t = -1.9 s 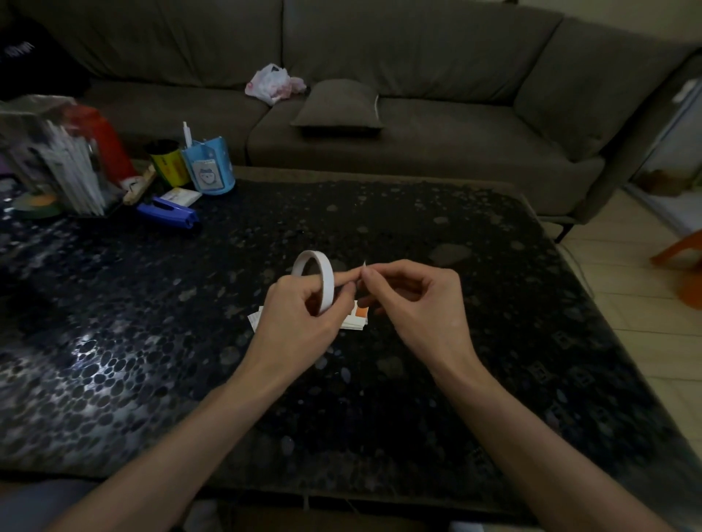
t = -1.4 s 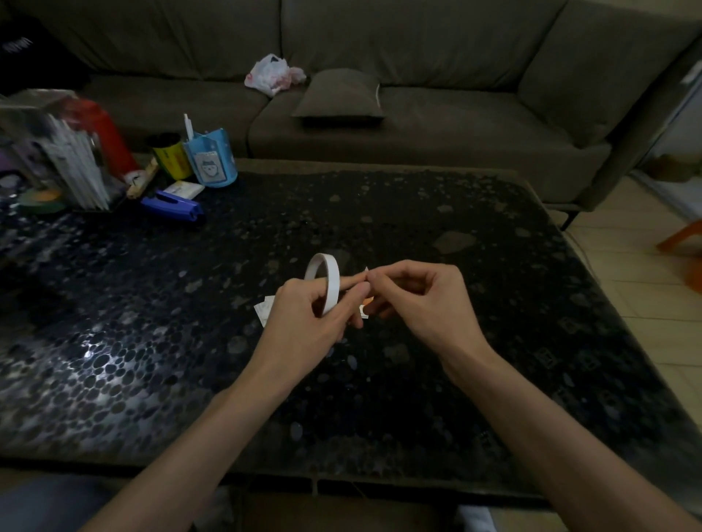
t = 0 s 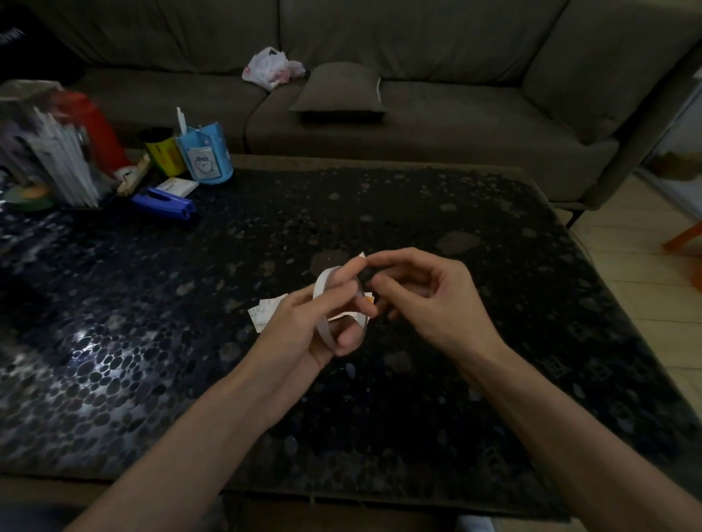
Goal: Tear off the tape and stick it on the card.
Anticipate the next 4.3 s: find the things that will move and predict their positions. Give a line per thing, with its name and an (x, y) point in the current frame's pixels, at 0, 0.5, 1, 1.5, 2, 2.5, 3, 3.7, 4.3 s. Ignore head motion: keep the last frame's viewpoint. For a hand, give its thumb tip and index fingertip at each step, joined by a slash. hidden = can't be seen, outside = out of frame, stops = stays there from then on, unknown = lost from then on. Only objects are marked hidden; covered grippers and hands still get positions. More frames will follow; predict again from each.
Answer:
white tape roll: (335, 307) (323, 296) (313, 277) (296, 271) (306, 288) (289, 286) (285, 287) (286, 291) (290, 292)
small piece of tape: (362, 256) (356, 247) (348, 231) (357, 227) (369, 246) (360, 265) (365, 264) (360, 261) (364, 254)
left hand: (355, 283)/(373, 264) (352, 277)/(359, 252) (353, 268)/(351, 231) (342, 262)/(356, 230) (351, 280)/(364, 244) (348, 289)/(359, 266) (346, 289)/(360, 265) (349, 294)/(357, 266) (352, 296)/(355, 265)
right hand: (378, 278)/(373, 256) (360, 287)/(339, 285) (329, 324)/(322, 261) (336, 293)/(339, 240) (379, 262)/(377, 246) (365, 281)/(363, 268) (366, 277)/(365, 269) (368, 274)/(362, 265) (371, 268)/(365, 263)

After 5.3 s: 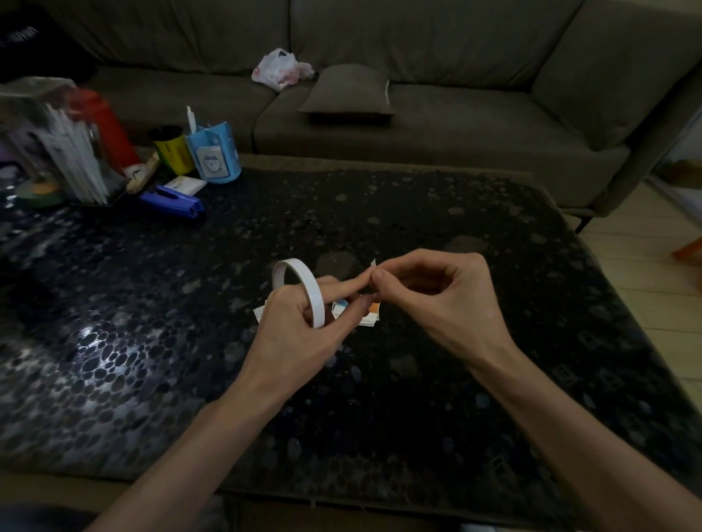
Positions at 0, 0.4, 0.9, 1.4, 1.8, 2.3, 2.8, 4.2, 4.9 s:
left hand: (364, 302)/(370, 272) (363, 298)/(370, 273) (356, 288)/(368, 275) (357, 291)/(368, 273) (360, 291)/(369, 269) (362, 292)/(369, 267) (359, 290)/(370, 270) (364, 295)/(369, 252) (367, 299)/(372, 256)

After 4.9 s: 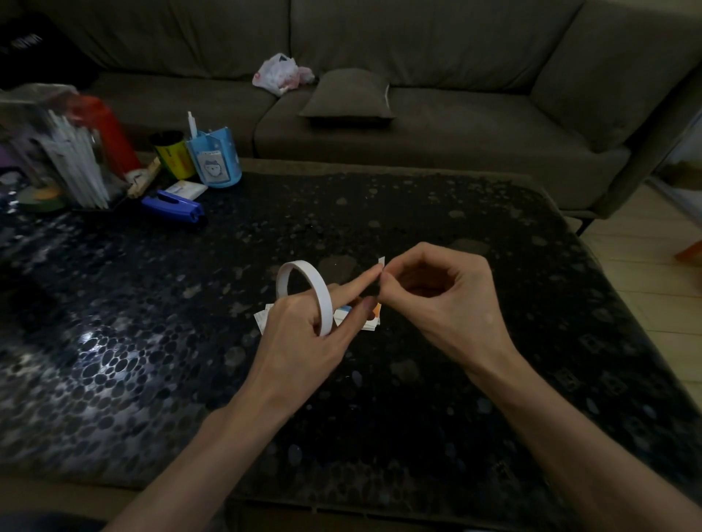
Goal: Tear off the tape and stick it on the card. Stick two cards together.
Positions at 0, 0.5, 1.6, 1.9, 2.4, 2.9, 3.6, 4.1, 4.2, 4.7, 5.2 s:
white tape roll: (304, 296) (301, 294) (292, 291) (293, 292) (285, 293) (273, 293) (255, 294) (243, 296) (244, 297) (244, 297) (272, 307)
small piece of tape: (382, 262) (381, 263) (370, 263) (365, 259) (354, 261) (342, 262) (323, 264) (314, 270) (315, 270) (314, 272) (338, 298)
white tape backing scrap: hidden hidden (380, 265) (388, 279) (427, 321) (438, 318) hidden hidden hidden hidden hidden
blue, orange and white card: (360, 315) (360, 315) (360, 315) (360, 315) (360, 315) (360, 315) (360, 315) (352, 313) (352, 318) (352, 336) (359, 360)
left hand: (367, 304)/(372, 261) (358, 291)/(372, 265) (346, 279)/(362, 264) (347, 282)/(359, 263) (337, 282)/(349, 262) (325, 281)/(337, 264) (308, 283)/(319, 265) (299, 282)/(310, 271) (299, 283)/(310, 271) (301, 284)/(312, 274) (327, 300)/(338, 300)
right hand: (380, 282)/(380, 277) (381, 278)/(381, 274) (388, 269)/(388, 265) (395, 280)/(393, 275) (436, 320)/(429, 311) (446, 316)/(445, 304) (406, 303)/(406, 290) (358, 322)/(356, 311) (358, 321)/(357, 313) (360, 333)/(359, 325) (365, 339)/(354, 328)

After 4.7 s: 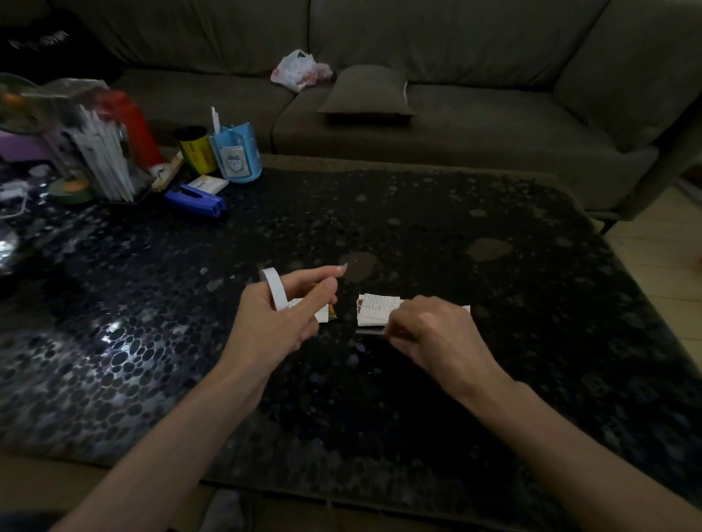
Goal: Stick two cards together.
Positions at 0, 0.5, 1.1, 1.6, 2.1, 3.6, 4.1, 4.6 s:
white tape roll: (274, 291) (301, 301) (320, 304) (315, 304) (318, 305) (324, 311) (312, 322) (295, 346)
small piece of tape: (343, 268) (366, 294) (379, 297) (377, 299) (383, 300) (389, 298) (394, 290) (386, 326)
blue, orange and white card: (378, 332) (383, 357) stops
left hand: (330, 279)/(341, 270) (356, 296)/(365, 296) (373, 302)/(378, 304) (370, 301)/(374, 302) (374, 301)/(378, 302) (371, 308)/(387, 297) (362, 333)/(350, 274) (343, 370)/(365, 316)
right hand: (384, 330)/(382, 322) (389, 336)/(378, 325) (394, 314)/(375, 300) (391, 312)/(379, 304) (391, 305)/(384, 298) (396, 297)/(391, 296) (405, 290)/(400, 287) (402, 322)/(389, 329)

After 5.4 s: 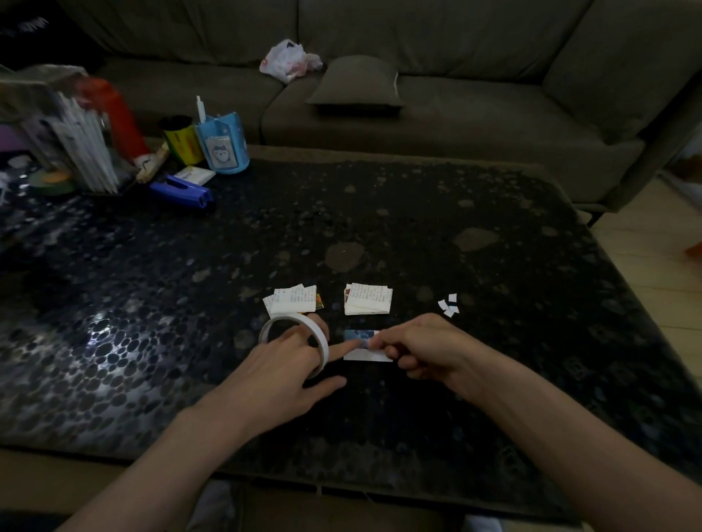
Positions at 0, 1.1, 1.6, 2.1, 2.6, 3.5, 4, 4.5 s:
right hand: (371, 344)/(370, 350) (370, 342)/(369, 347) (374, 341)/(368, 348) (380, 339)/(370, 346) (380, 335)/(372, 343) (380, 331)/(377, 338) (373, 336)/(369, 344) (372, 337)/(366, 345)

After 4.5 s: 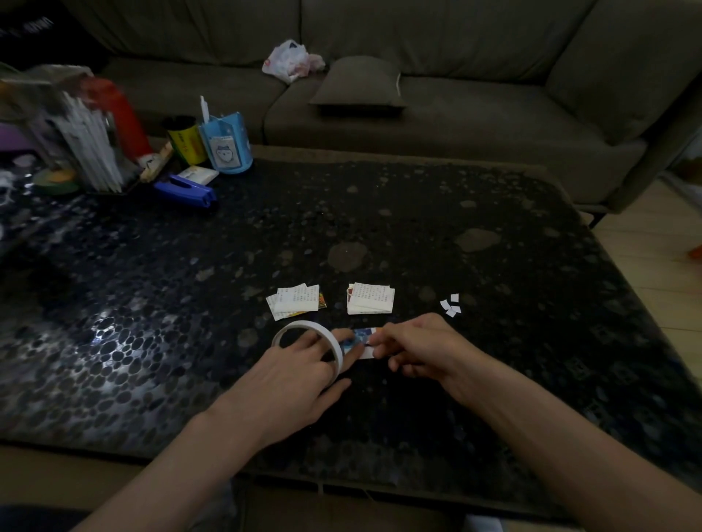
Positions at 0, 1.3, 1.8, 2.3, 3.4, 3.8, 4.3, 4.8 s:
white tape roll: (307, 352) (310, 350) (314, 350) (325, 349) (304, 350) (307, 349) (306, 350) (302, 343)
left hand: (353, 378)/(370, 331) (356, 370)/(372, 326) (361, 367)/(373, 326) (356, 376)/(350, 351) (350, 367)/(361, 328) (349, 368)/(359, 331) (351, 368)/(360, 333) (351, 358)/(363, 331)
right hand: (375, 336)/(369, 344) (379, 331)/(370, 343) (393, 322)/(388, 326) (381, 345)/(364, 329) (384, 344)/(362, 325) (392, 332)/(375, 315) (384, 351)/(360, 330) (390, 322)/(390, 310)

